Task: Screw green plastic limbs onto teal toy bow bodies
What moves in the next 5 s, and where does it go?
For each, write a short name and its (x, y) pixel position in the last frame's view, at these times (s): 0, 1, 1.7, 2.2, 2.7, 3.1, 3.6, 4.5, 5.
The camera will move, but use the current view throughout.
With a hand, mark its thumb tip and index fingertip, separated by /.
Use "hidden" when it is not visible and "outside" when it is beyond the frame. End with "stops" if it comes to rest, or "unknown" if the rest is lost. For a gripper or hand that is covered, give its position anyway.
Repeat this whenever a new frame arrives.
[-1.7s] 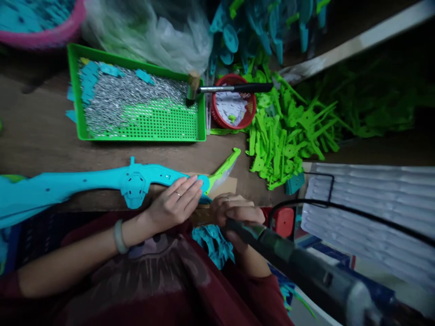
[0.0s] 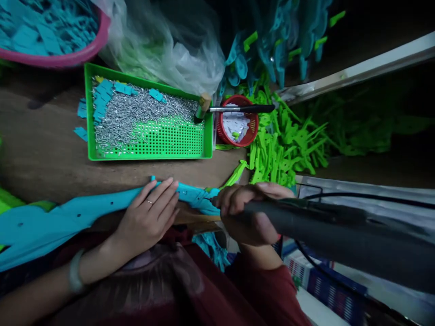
grey electric screwdriver: hidden (294, 130) (265, 88) (307, 152) (284, 237) (270, 76) (285, 58) (276, 145) (276, 145)
teal toy bow with green limbs: (139, 199) (146, 196) (144, 199) (148, 197) (149, 199) (162, 202) (159, 194) (149, 212) (121, 244)
left hand: (176, 207)/(181, 194) (180, 208)/(184, 193) (180, 218)/(179, 191) (171, 216)/(165, 190) (170, 217)/(166, 193) (169, 251)/(176, 239) (30, 245)/(70, 233) (54, 279)/(21, 275) (68, 281)/(58, 269)

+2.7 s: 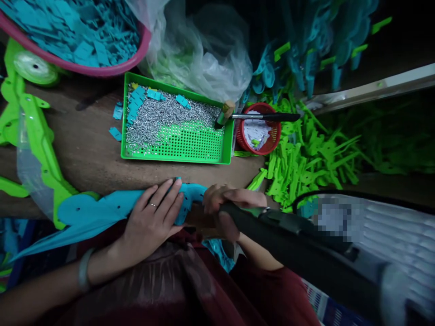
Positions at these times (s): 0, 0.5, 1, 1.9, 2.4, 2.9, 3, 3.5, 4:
grey electric screwdriver: (309, 254) (307, 90) (324, 73) (304, 157) stops
teal toy bow with green limbs: (167, 199) (178, 203) (172, 202) (164, 221) (145, 235) (142, 231) stops
left hand: (186, 219)/(184, 195) (184, 252)/(191, 241) (70, 228)/(98, 222) (84, 262)/(60, 253) (95, 265)/(86, 253) (101, 267)/(98, 259) (98, 269)/(98, 256) (99, 281)/(106, 247) (94, 269)/(99, 245)
right hand: (220, 218)/(232, 202) (238, 114)/(239, 94) (219, 110)/(231, 87) (164, 265)/(163, 243) (110, 267)/(99, 237) (122, 254)/(102, 232) (122, 254)/(101, 232) (118, 256)/(103, 232) (117, 257)/(100, 235)

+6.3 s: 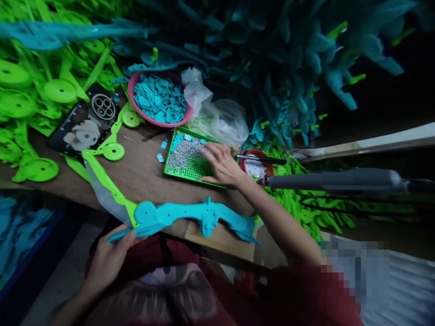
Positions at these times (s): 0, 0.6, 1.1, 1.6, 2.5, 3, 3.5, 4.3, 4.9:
grey electric screwdriver: (333, 180) (333, 180) (315, 172) (318, 136) (254, 147) (265, 151) (297, 213) (318, 174) (284, 153)
left hand: (135, 232)/(138, 225) (133, 234)/(138, 232) (130, 231)/(140, 241) (177, 227)/(175, 220) (194, 192)/(198, 177) (125, 219)/(117, 222) (131, 222)/(125, 231) (130, 225)/(125, 230) (136, 224)/(130, 227)
right hand: (195, 180)/(193, 152) (185, 166)/(176, 150) (277, 193)/(278, 176) (264, 146)/(277, 123) (231, 144)/(235, 129) (228, 147)/(235, 142) (224, 191)/(233, 167) (229, 163)/(231, 151) (234, 147)/(241, 142)

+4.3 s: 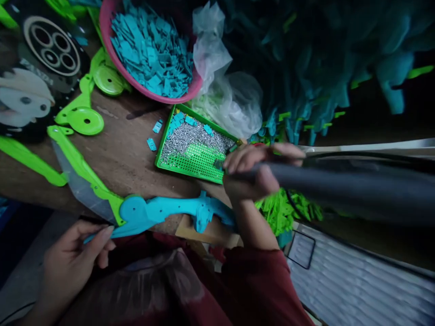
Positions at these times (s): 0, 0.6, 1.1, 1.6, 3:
grey electric screwdriver: (333, 184) (294, 152) (237, 279) (318, 181) hidden
teal toy bow with green limbs: (190, 207) (192, 210) (173, 209) (191, 209) (177, 212)
left hand: (110, 230)/(104, 234) (117, 230)/(110, 233) (117, 234)/(108, 234) (117, 233)/(109, 235) (118, 236)/(111, 241)
right hand: (249, 172)/(251, 152) (256, 147)/(265, 141) (172, 258)/(181, 233) (254, 163)/(265, 148) unknown

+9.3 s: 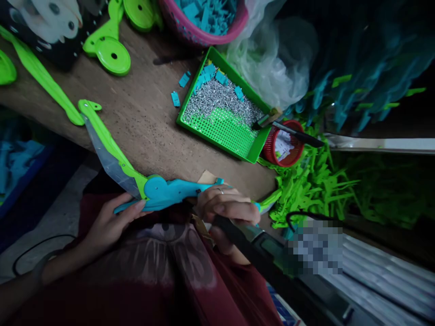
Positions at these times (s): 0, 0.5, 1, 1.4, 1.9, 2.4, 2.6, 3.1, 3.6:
grey electric screwdriver: (292, 272) outside outside (371, 261) (353, 259) (366, 271) (357, 269) (398, 291) (374, 275)
teal toy bow with green limbs: (196, 190) (202, 184) (202, 184) (203, 184) (205, 183) (209, 185) (208, 186) (211, 187) (211, 188)
left hand: (144, 200)/(144, 196) (132, 209)/(124, 210) (256, 280)/(251, 264) (208, 215)/(221, 207) (208, 214)/(220, 206) (227, 217)/(240, 205) (225, 216)/(237, 206) (228, 215)/(250, 211) (232, 220)/(247, 212)
right hand: (211, 231)/(221, 219) (406, 275)/(432, 254) outside (295, 217)/(313, 215) (273, 223)/(296, 209) (295, 230)/(316, 220) (283, 229)/(304, 222) (334, 251)/(353, 243) (300, 238)/(320, 234)

